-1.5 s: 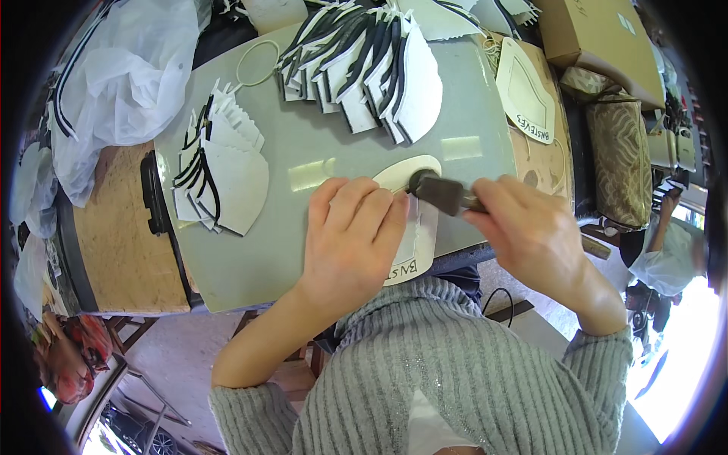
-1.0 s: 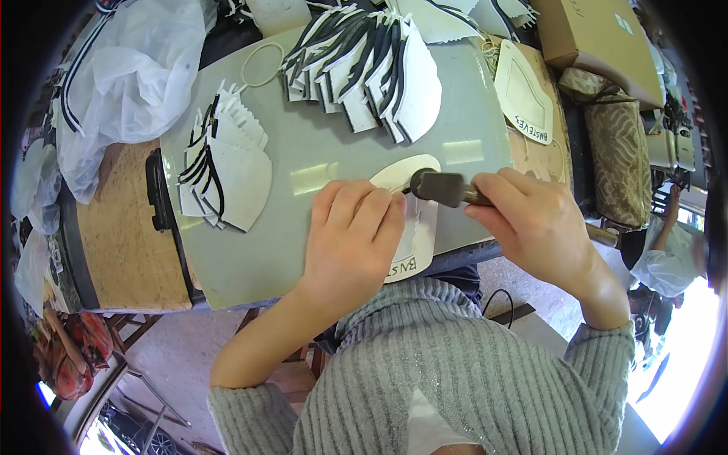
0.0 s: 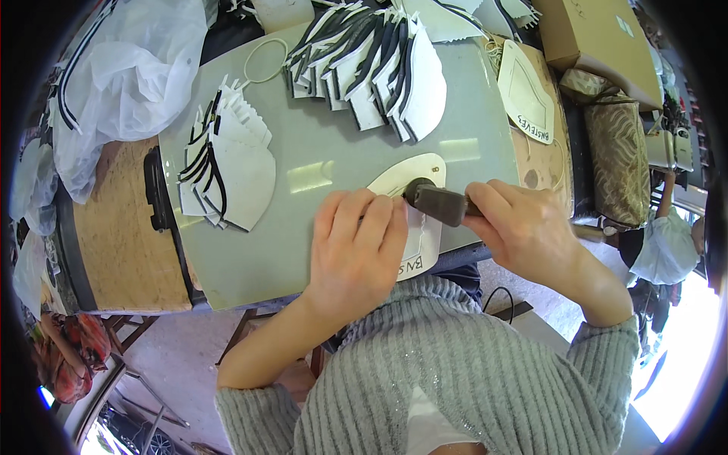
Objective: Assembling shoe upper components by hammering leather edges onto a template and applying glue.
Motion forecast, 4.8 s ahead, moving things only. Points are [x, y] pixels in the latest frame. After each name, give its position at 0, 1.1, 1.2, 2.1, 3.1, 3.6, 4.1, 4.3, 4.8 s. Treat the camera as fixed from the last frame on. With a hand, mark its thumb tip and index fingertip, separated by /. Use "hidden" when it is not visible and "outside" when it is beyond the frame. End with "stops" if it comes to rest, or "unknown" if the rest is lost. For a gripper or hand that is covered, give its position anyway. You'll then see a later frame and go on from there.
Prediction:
wooden-handled hammer: [469, 207] [471, 195] [468, 195] [462, 200] [438, 214] [435, 216] [429, 221] [428, 224] [403, 232]
cream lettered template: [409, 222] [402, 220] [401, 221] [398, 222] [391, 230] [391, 229] [388, 223] [386, 224] [390, 216]
white leather piece with black edge: [413, 227] [406, 229] [406, 230] [402, 231] [394, 243] [390, 244] [386, 247] [384, 248] [397, 222]
left hand: [389, 228]/[393, 208] [375, 237]/[381, 219] [377, 239]/[383, 222] [369, 242]/[375, 232] [364, 253]/[369, 234] [356, 250]/[360, 238] [359, 248]/[356, 236] [360, 248]/[357, 236] [361, 257]/[346, 247]
right hand: [464, 220]/[483, 209] [475, 214]/[491, 198] [475, 215]/[490, 198] [456, 219]/[481, 200] [442, 235]/[466, 210] [443, 232]/[464, 201] [443, 233]/[460, 202] [447, 237]/[457, 207] [410, 243]/[430, 225]

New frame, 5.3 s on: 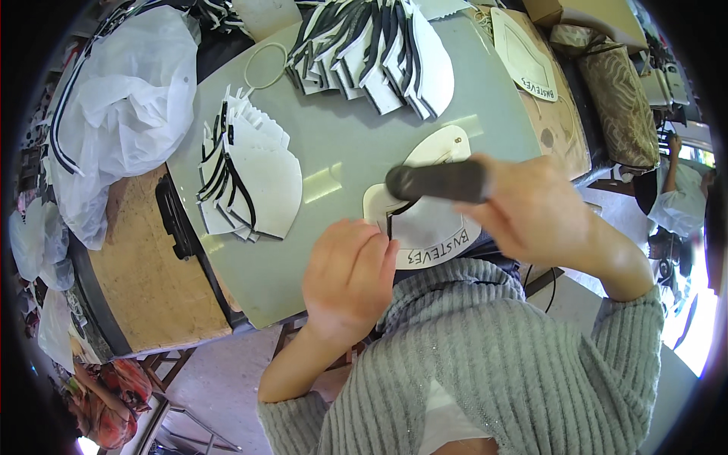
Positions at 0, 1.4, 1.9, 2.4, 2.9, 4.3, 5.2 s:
wooden-handled hammer: [469, 182] [449, 210] [460, 199] [512, 177] [464, 211] [476, 117] [447, 226]
cream lettered template: [423, 207] [428, 198] [425, 202] [418, 179] [418, 168] [425, 172] [399, 230]
white leather piece with black edge: [423, 218] [435, 219] [426, 222] [428, 185] [432, 166] [436, 177] [406, 259]
left hand: [392, 240]/[380, 234] [369, 214]/[361, 192] [374, 210]/[358, 187] [387, 207]/[364, 211] [373, 200]/[364, 211] [406, 224]/[400, 208] [383, 276]/[374, 265]
right hand: [462, 209]/[491, 190] [461, 221]/[483, 205] [460, 212]/[486, 202] [493, 196]/[518, 187] [463, 228]/[493, 217] [484, 140]/[485, 136] [458, 242]/[468, 215]

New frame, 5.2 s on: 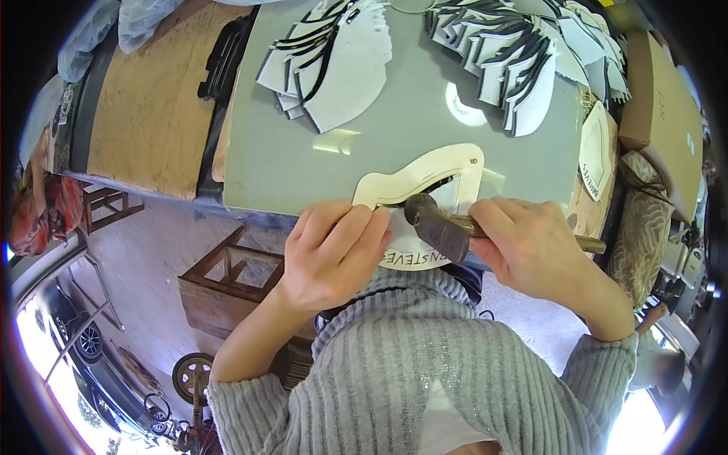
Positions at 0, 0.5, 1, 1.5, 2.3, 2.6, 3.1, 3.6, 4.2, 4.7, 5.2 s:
wooden-handled hammer: [464, 225] [446, 216] [430, 211] [431, 212] [527, 142] [514, 185] [496, 177] [575, 185] [569, 180] [536, 176] [533, 184]
cream lettered template: [419, 202] [415, 195] [413, 193] [414, 196] [428, 178] [441, 169] [437, 181] [455, 193] [455, 193] [478, 205] [478, 198]
white leather piece with black edge: [415, 227] [414, 211] [418, 200] [421, 200] [430, 190] [445, 179] [355, 147] [329, 88] stops
white leather piece with black edge: [537, 91] [537, 91] [537, 91] [537, 91] [537, 91] [537, 91] [537, 91] [535, 94] [515, 94] [434, 177] [446, 188]
left hand: [375, 234]/[379, 216] [374, 233]/[371, 214] [371, 230]/[365, 218] [368, 227]/[364, 214] [387, 208]/[405, 189] [447, 206]/[473, 195] [364, 104]/[369, 110] [519, 88]/[549, 78] [523, 102]/[535, 80] [446, 176]/[448, 142] [464, 199]/[472, 161]
right hand: [464, 245]/[488, 227] [445, 234]/[471, 215] [429, 227]/[463, 219] [429, 224]/[465, 214] [510, 165]/[515, 176] [498, 189]/[494, 195] [485, 183]/[483, 192] [561, 182]/[551, 181] [559, 180]/[548, 180] [528, 179]/[514, 178] [521, 190]/[512, 189]

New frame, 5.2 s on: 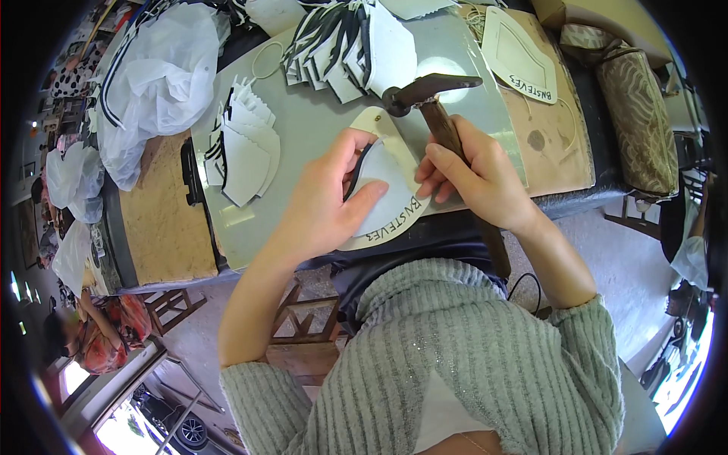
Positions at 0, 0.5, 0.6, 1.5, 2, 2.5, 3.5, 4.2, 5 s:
wooden-handled hammer: [445, 134] [436, 141] [432, 140] [416, 159] [429, 157] [434, 158] [466, 144] [467, 154] [505, 70]
left hand: [385, 187]/[377, 152] [376, 187]/[375, 151] [375, 186]/[373, 149] [374, 183]/[362, 156] [348, 200]/[327, 176] [350, 208]/[337, 187] [410, 248]/[392, 212] [368, 188]/[361, 159] [390, 218]/[390, 188]
right hand: [432, 148]/[431, 152] [427, 154]/[428, 158] [425, 153]/[426, 157] [411, 174]/[406, 168] [413, 174]/[411, 171] [416, 175]/[411, 169] [437, 167]/[461, 148] [448, 163]/[468, 146] [479, 100]/[482, 80]

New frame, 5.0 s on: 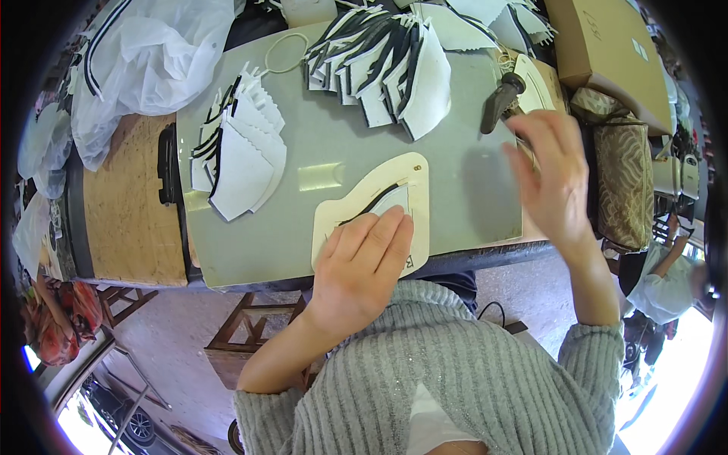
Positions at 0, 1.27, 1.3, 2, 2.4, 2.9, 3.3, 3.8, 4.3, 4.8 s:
wooden-handled hammer: [518, 116] [532, 139] [532, 139] [532, 139] [532, 139] [532, 139] [532, 139] [532, 139] [532, 139] [531, 130]
cream lettered template: [378, 216] [378, 216] [378, 216] [382, 217] [383, 218] [376, 216] [392, 228] [386, 203] [393, 206] [401, 206]
white leather piece with black edge: [387, 207] [388, 219] [389, 219] [397, 219] [391, 218] [379, 222] [391, 235] [393, 201] [392, 204] [403, 208]
left hand: [393, 251]/[400, 222] [384, 253]/[379, 229] [383, 253]/[379, 229] [379, 243]/[393, 199] [387, 232]/[403, 193] [375, 278]/[370, 245] [343, 262]/[330, 232] [403, 270]/[412, 222] [396, 206]/[391, 175] [397, 197]/[389, 178]
right hand: [502, 151]/[511, 133] [414, 190]/[423, 185] [414, 187]/[423, 182] [416, 180]/[424, 175] [441, 169]/[444, 160] [426, 277]/[409, 230] [445, 274]/[442, 243] [432, 254]/[430, 213] [459, 224]/[464, 187] [540, 148]/[543, 122]

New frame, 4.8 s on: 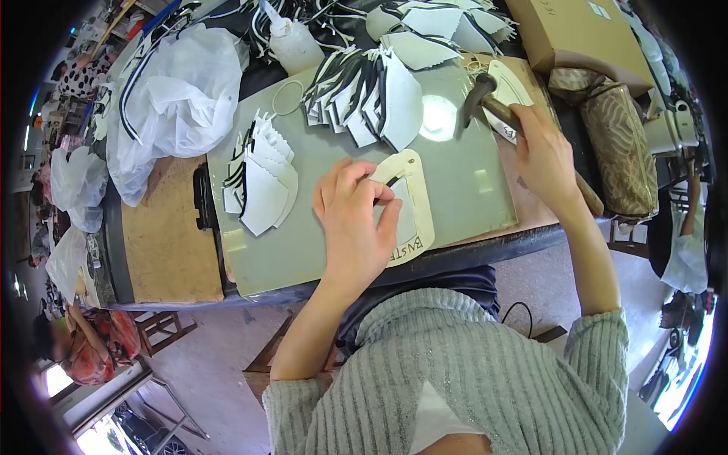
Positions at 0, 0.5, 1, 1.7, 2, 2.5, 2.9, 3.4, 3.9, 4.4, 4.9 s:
wooden-handled hammer: [510, 123] [454, 179] [449, 180] [450, 183] [454, 179] [459, 187] [459, 189] [455, 196] [460, 168] [477, 143] [504, 155]
white leather piece with black edge: [399, 213] [405, 216] [407, 214] [407, 215] [407, 214] [406, 216] [401, 218] [401, 219] [399, 219] [403, 209] [169, 343]
left hand: [394, 204]/[383, 188] [394, 201]/[395, 188] [394, 207]/[392, 194] [396, 209]/[391, 198] [394, 210]/[391, 198] [394, 215]/[387, 197] [390, 217]/[387, 202] [386, 218]/[383, 201] [383, 212]/[382, 194] [390, 190]/[388, 189] [195, 299]/[171, 300]
right hand: [520, 136]/[516, 111] [455, 190]/[482, 184] [449, 193]/[474, 181] [445, 186]/[475, 176] [459, 193]/[479, 180] [454, 197]/[478, 187] [448, 201]/[474, 188] [448, 209]/[472, 200] [452, 183]/[478, 174] [460, 179]/[476, 140] [405, 231]/[418, 166]

